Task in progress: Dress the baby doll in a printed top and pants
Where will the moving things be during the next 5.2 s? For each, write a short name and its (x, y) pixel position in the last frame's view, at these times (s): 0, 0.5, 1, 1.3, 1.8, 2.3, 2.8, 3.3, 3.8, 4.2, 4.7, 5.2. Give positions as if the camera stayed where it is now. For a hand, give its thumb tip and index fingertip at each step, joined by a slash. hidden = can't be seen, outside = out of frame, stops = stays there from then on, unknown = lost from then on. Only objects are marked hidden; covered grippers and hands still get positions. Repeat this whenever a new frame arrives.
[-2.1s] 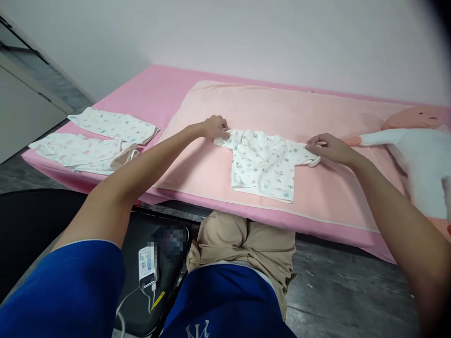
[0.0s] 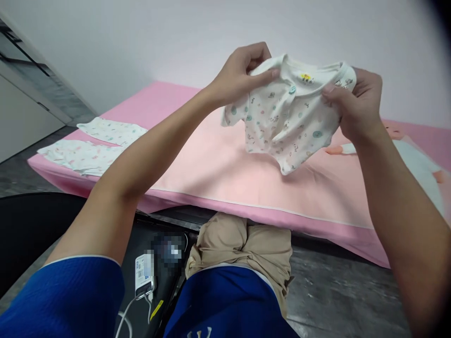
white baby top with green print: (289, 115) (291, 125) (318, 110) (306, 122) (313, 122) (317, 144) (312, 140) (287, 143) (294, 142) (303, 151) (292, 156) (292, 139)
left hand: (280, 73)/(263, 75) (288, 50)/(272, 48) (306, 51)/(278, 54) (309, 49)/(295, 51) (318, 56)/(300, 67) unknown
right hand: (322, 89)/(332, 101) (343, 81)/(362, 103) unknown

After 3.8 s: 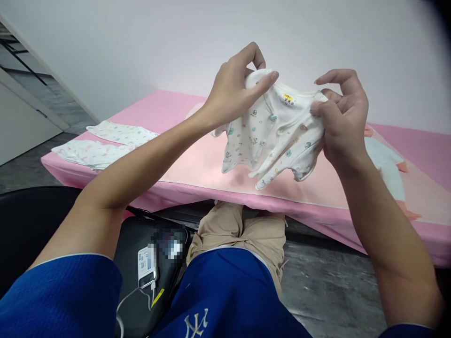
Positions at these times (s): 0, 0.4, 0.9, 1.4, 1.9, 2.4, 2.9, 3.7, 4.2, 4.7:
white baby top with green print: (271, 130) (276, 133) (265, 132) (266, 122) (268, 114) (266, 124) (257, 126) (205, 114) (138, 116) (128, 137)
left hand: (279, 71)/(270, 76) (303, 65)/(283, 75) (321, 82)/(297, 67) (300, 70)/(283, 58) (302, 61)/(309, 28) (293, 74)/(296, 51) (300, 64)/(315, 50) (206, 88)/(212, 70) (127, 90)/(133, 99) (120, 116)/(104, 125)
right hand: (307, 105)/(322, 87) (306, 97)/(322, 98) (289, 108)/(313, 75) (275, 143)/(305, 90) (272, 139)/(286, 103) (263, 140)/(273, 102) (241, 132)/(239, 116) (198, 140)/(200, 139) (147, 138)/(151, 138) (156, 141)/(159, 141)

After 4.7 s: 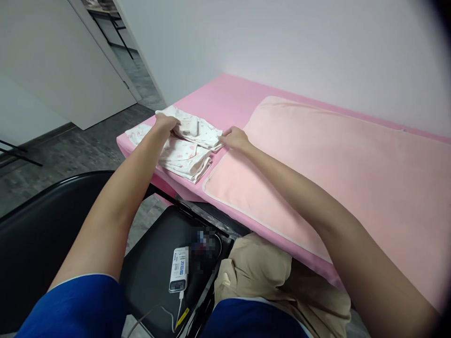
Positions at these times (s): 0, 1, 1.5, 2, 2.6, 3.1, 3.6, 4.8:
white baby top with green print: (192, 128) (184, 121) stops
white baby top with pink print: (180, 155) (176, 155) (227, 160) (367, 175) hidden (422, 202) (350, 198) (336, 173)
left hand: (191, 104)/(172, 109) (171, 130)/(149, 145) unknown
right hand: (220, 139)/(222, 139) (336, 251)/(323, 248) outside outside unknown

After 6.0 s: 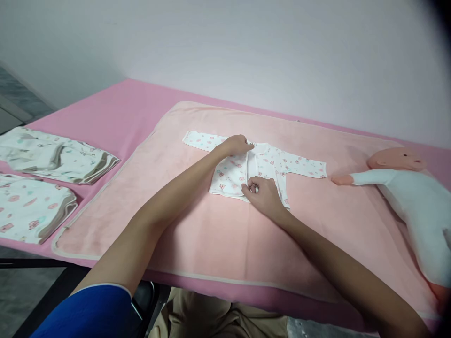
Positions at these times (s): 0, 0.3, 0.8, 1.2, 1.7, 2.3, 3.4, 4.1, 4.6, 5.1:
white baby top with pink print: (256, 170) (252, 167) (251, 168) (249, 171) (253, 173) (251, 173) (245, 173) (245, 170) (243, 170) (253, 174)
left hand: (251, 149)/(245, 152) (242, 145)/(239, 146) (225, 138)/(224, 138) (225, 140)/(224, 134) (232, 153)/(241, 144) (238, 157)/(242, 145) (263, 156)/(254, 157) (262, 153)/(256, 156) (260, 153)/(255, 155) (291, 147)/(287, 157)
right hand: (244, 187)/(254, 195) (237, 182)/(245, 186) (198, 172)/(198, 171) (201, 194)/(188, 179) (199, 196)/(187, 181) (199, 199)/(188, 188) (278, 210)/(274, 207) (257, 192)/(266, 195) (262, 195)/(269, 198) (313, 193)/(319, 199)

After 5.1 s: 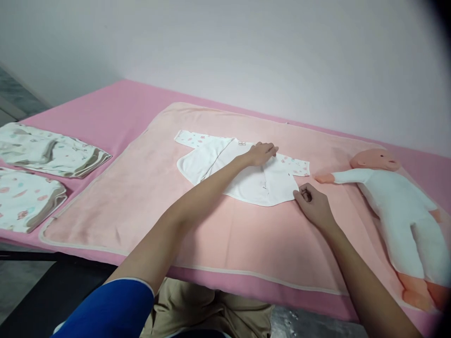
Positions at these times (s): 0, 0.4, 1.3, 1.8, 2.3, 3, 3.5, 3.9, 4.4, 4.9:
white baby top with pink print: (244, 174) (239, 172) (239, 172) (239, 172) (239, 172) (239, 172) (239, 172) (235, 171) stops
baby doll: (403, 208) (403, 208) (396, 200) (383, 198) (308, 174) (243, 166) (236, 167) (246, 169) (248, 171) (244, 170)
left hand: (277, 147)/(274, 157) (264, 154)/(269, 150) (348, 192)/(337, 182) (345, 184)/(333, 177) (251, 139)/(248, 140) (204, 150)/(205, 147) (203, 148)/(209, 139) (224, 156)/(216, 154) (219, 148)/(215, 151) (214, 133)/(212, 140)
right hand: (295, 191)/(301, 196) (275, 207)/(270, 187) unknown

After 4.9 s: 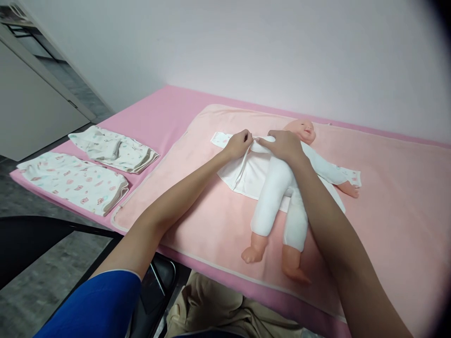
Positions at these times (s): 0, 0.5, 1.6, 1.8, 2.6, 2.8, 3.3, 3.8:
white baby top with pink print: (262, 173) (265, 173) (271, 176) (271, 175) (276, 173) (275, 173) (272, 170) (274, 166)
baby doll: (285, 177) (291, 173) (277, 174) (274, 172) (269, 172) (268, 172) (276, 175) (276, 175)
left hand: (251, 135)/(248, 142) (253, 130)/(250, 136) (329, 167)/(328, 159) (335, 167)/(316, 164) (327, 170)/(313, 160) (316, 166)/(319, 157) (294, 137)/(301, 136) (239, 155)/(234, 157)
right hand: (258, 140)/(267, 146) (313, 166)/(309, 148) (297, 178)/(295, 173) (297, 178)/(298, 176) (338, 168)/(342, 173) (338, 164)/(344, 172) (309, 159)/(310, 165) (321, 188)/(335, 196)

